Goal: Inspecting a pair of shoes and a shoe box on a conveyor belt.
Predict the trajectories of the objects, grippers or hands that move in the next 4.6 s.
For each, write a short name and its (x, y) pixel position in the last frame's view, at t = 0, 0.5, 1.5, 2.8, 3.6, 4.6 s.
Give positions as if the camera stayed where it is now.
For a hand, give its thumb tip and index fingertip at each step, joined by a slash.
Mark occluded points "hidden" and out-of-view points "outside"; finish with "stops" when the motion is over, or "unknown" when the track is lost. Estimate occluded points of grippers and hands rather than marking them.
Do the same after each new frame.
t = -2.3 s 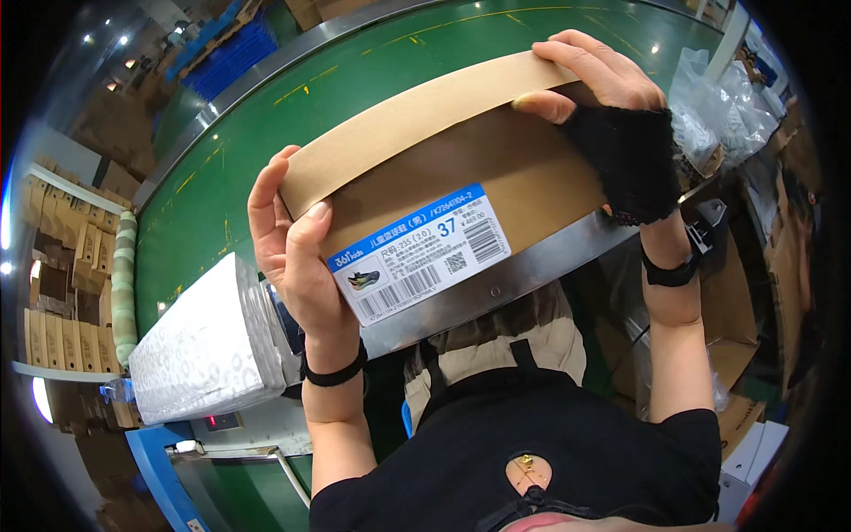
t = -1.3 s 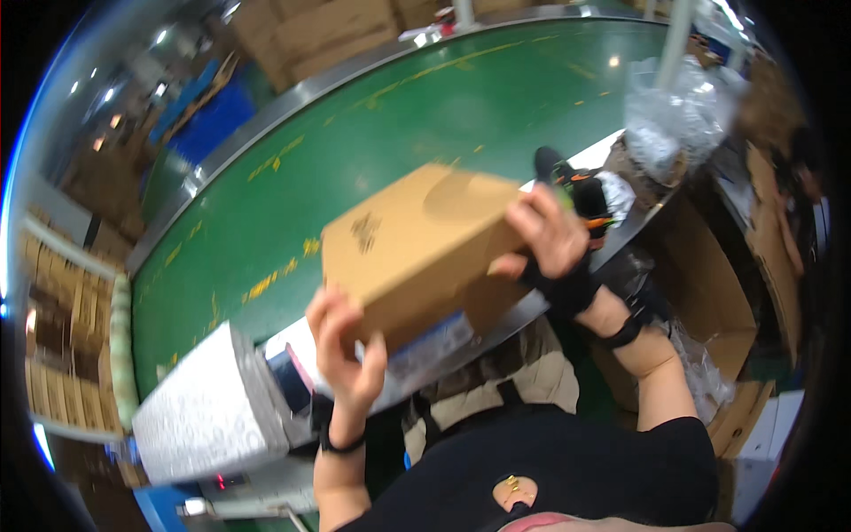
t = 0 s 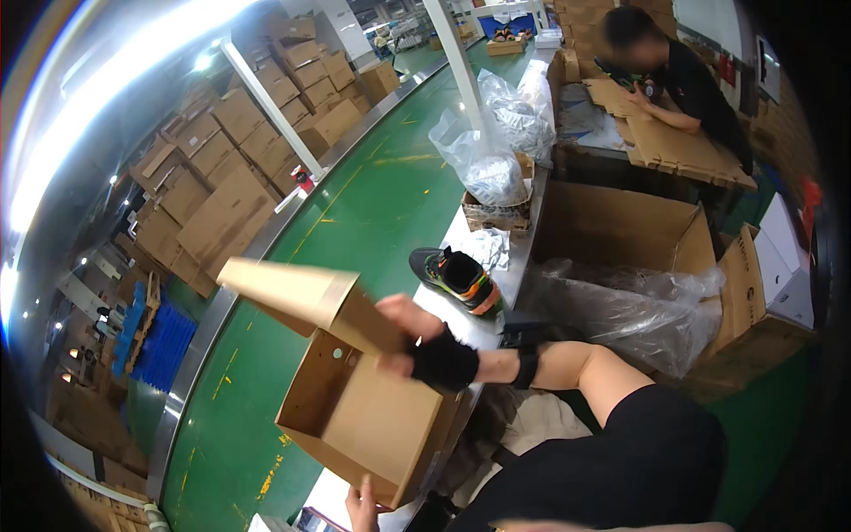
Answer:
brown cardboard shoe box: (359, 386) (358, 374) (358, 374) (395, 354) stops
white patterned tissue paper sheet: outside outside outside (254, 472) (339, 339) (315, 329)
small white desiccant packet: hidden (464, 303) (326, 429) hidden hidden hidden
left hand: (334, 474)/(331, 469) (355, 491)/(322, 475) outside (210, 421)/(188, 393) (311, 496)/(295, 498) (335, 506)/(333, 503)
right hand: (383, 363)/(376, 322) (456, 279)/(455, 246) (408, 454)/(410, 436) (325, 442)/(304, 428) (463, 133)/(462, 136) (488, 231)/(494, 226)

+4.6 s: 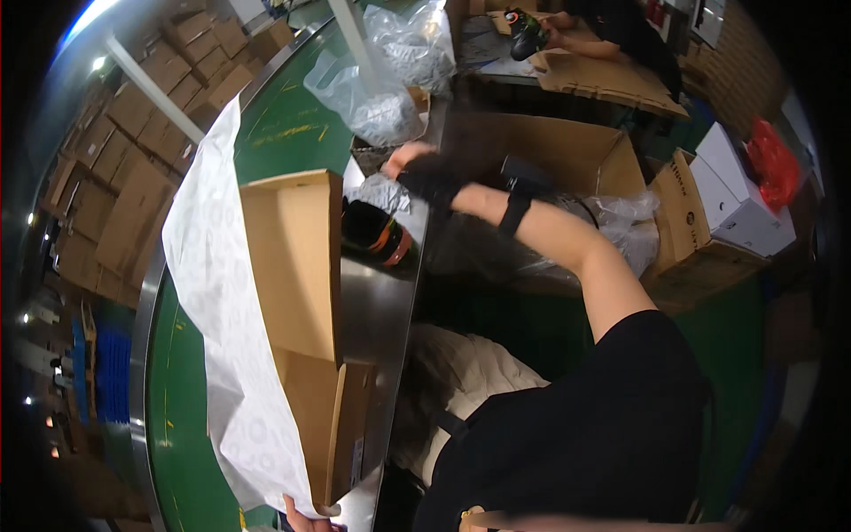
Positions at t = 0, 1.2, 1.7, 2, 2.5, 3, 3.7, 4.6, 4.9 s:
white patterned tissue paper sheet: (226, 319) (215, 335) (207, 328) (229, 325) (284, 399) stops
black, green and orange sneaker: (527, 33) (563, 57) (574, 94) (562, 108) (410, 371) (415, 362) (386, 314) (378, 314) (373, 316)
left hand: (305, 499)/(303, 496) (300, 441)/(289, 432) (228, 432)/(215, 413) (308, 489)/(285, 451) (394, 377)/(350, 327) (426, 376)/(380, 332) (433, 331)/(392, 311) (441, 342)/(412, 327) (436, 339)/(397, 320)
right hand: (388, 174)/(395, 168) (557, 82)/(593, 100) (576, 120)/(582, 123) (580, 152)/(574, 133) (537, 265)/(497, 224) (540, 282)/(502, 246) (523, 242)/(459, 225) (473, 234)/(431, 207) (466, 244)/(431, 209)

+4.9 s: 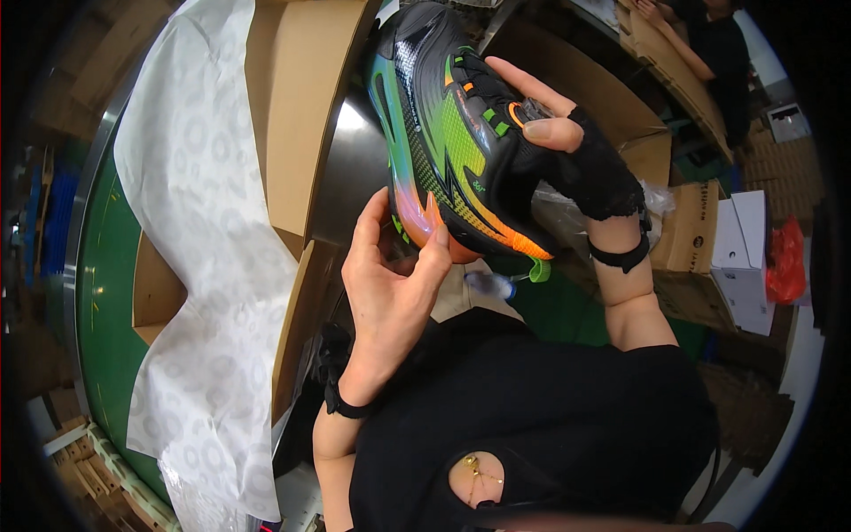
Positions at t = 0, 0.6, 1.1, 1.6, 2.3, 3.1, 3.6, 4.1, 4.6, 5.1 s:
black, green and orange sneaker: (455, 140) (449, 151) (461, 156) (466, 166) (470, 174) (475, 186) (479, 180) (489, 172) (503, 175) (497, 177)
left hand: (444, 226)/(395, 186) (440, 241)/(396, 203) (446, 245)/(407, 202) (457, 251)/(414, 213) (473, 260)/(425, 220) (487, 264)/(419, 221) (485, 257)/(416, 214) (486, 268)/(438, 217) (487, 262)/(454, 237) (490, 268)/(457, 244)
right hand: (531, 126)/(487, 73) (524, 153)/(487, 80) (536, 129)/(495, 86) (524, 142)/(489, 92) (511, 122)/(474, 83) (529, 125)/(506, 111) (533, 129)/(504, 117) (555, 155)/(521, 100) (563, 152)/(535, 101) (562, 148)/(528, 101)

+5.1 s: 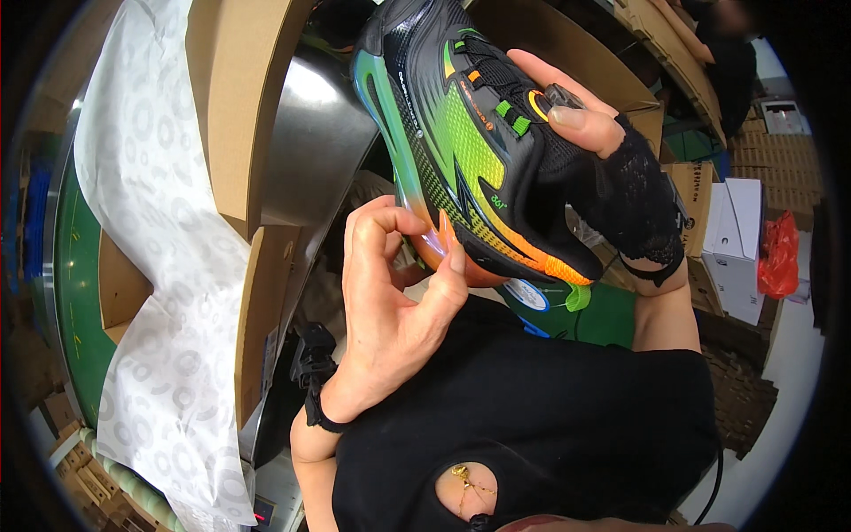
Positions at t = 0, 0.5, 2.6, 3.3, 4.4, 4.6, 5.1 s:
black, green and orange sneaker: (468, 146) (472, 155) (466, 171) (470, 169) (442, 240) (441, 293) (407, 311)
left hand: (459, 255)/(419, 227) (461, 245)/(418, 220) (450, 243)/(402, 180) (418, 231)/(383, 177) (368, 275)/(344, 206) (402, 305)/(372, 223) (362, 299)/(358, 232)
right hand: (550, 114)/(510, 60) (551, 103)/(499, 70) (584, 179)/(533, 103) (561, 200)/(562, 112) (587, 235)/(595, 101) (549, 315)/(441, 185) (506, 341)/(429, 222)

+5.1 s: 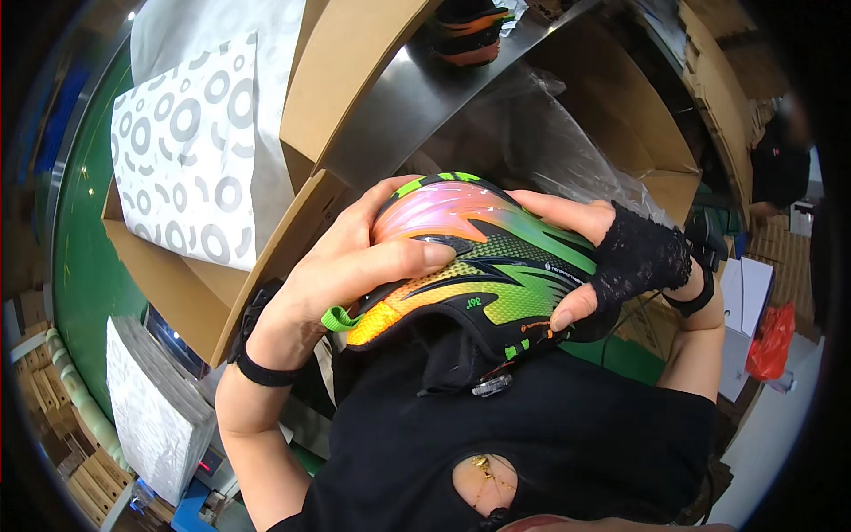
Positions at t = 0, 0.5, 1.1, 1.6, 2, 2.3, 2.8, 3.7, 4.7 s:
black, green and orange sneaker: (472, 279) (472, 302) (475, 308) (472, 312) (475, 313) (480, 310) (483, 312) (486, 313) (479, 312)
left hand: (446, 249)/(433, 192) (446, 278)/(437, 225) (455, 280)/(442, 235) (449, 286)/(434, 242) (460, 288)/(431, 248) (467, 287)/(431, 249) (468, 286)/(433, 257) (467, 288)/(434, 257) (440, 281)/(423, 256)
right hand: (559, 331)/(509, 202) (555, 354)/(506, 218) (504, 270)/(480, 208) (486, 271)/(470, 216) (486, 266)/(479, 216) (487, 262)/(482, 220) (484, 266)/(478, 232) (483, 267)/(479, 228) (476, 283)/(450, 242)

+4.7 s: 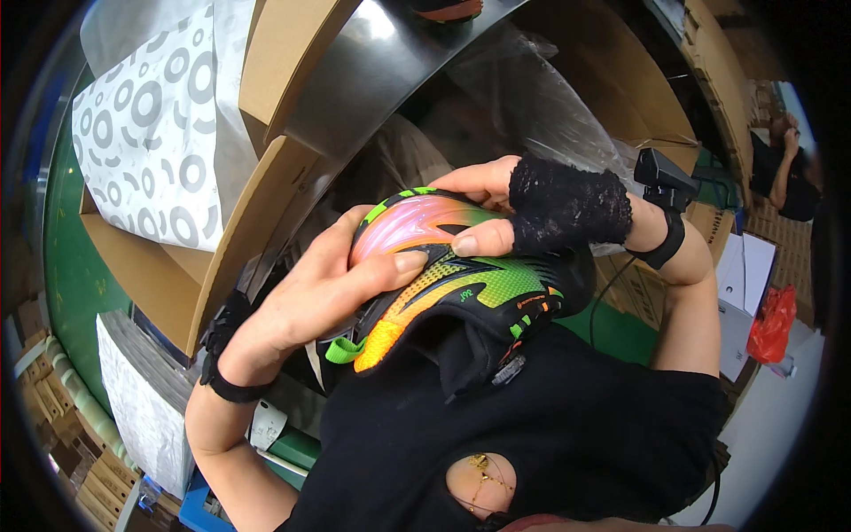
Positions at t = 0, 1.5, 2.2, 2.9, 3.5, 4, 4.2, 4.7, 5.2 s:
black, green and orange sneaker: (465, 286) (496, 316) (496, 315) (488, 313) (471, 331) stops
left hand: (417, 253)/(403, 224) (414, 299)/(411, 263) (423, 299)/(410, 275) (419, 308)/(403, 240) (440, 336)/(417, 287) (441, 333)/(414, 283) (442, 333)/(414, 280) (461, 366)/(420, 279) (458, 351)/(416, 282)
right hand: (459, 253)/(432, 208) (455, 294)/(438, 242) (457, 290)/(440, 244) (460, 289)/(433, 241) (463, 314)/(421, 256) (464, 315)/(423, 259) (463, 316)/(428, 251) (467, 324)/(429, 255) (467, 323)/(428, 259)

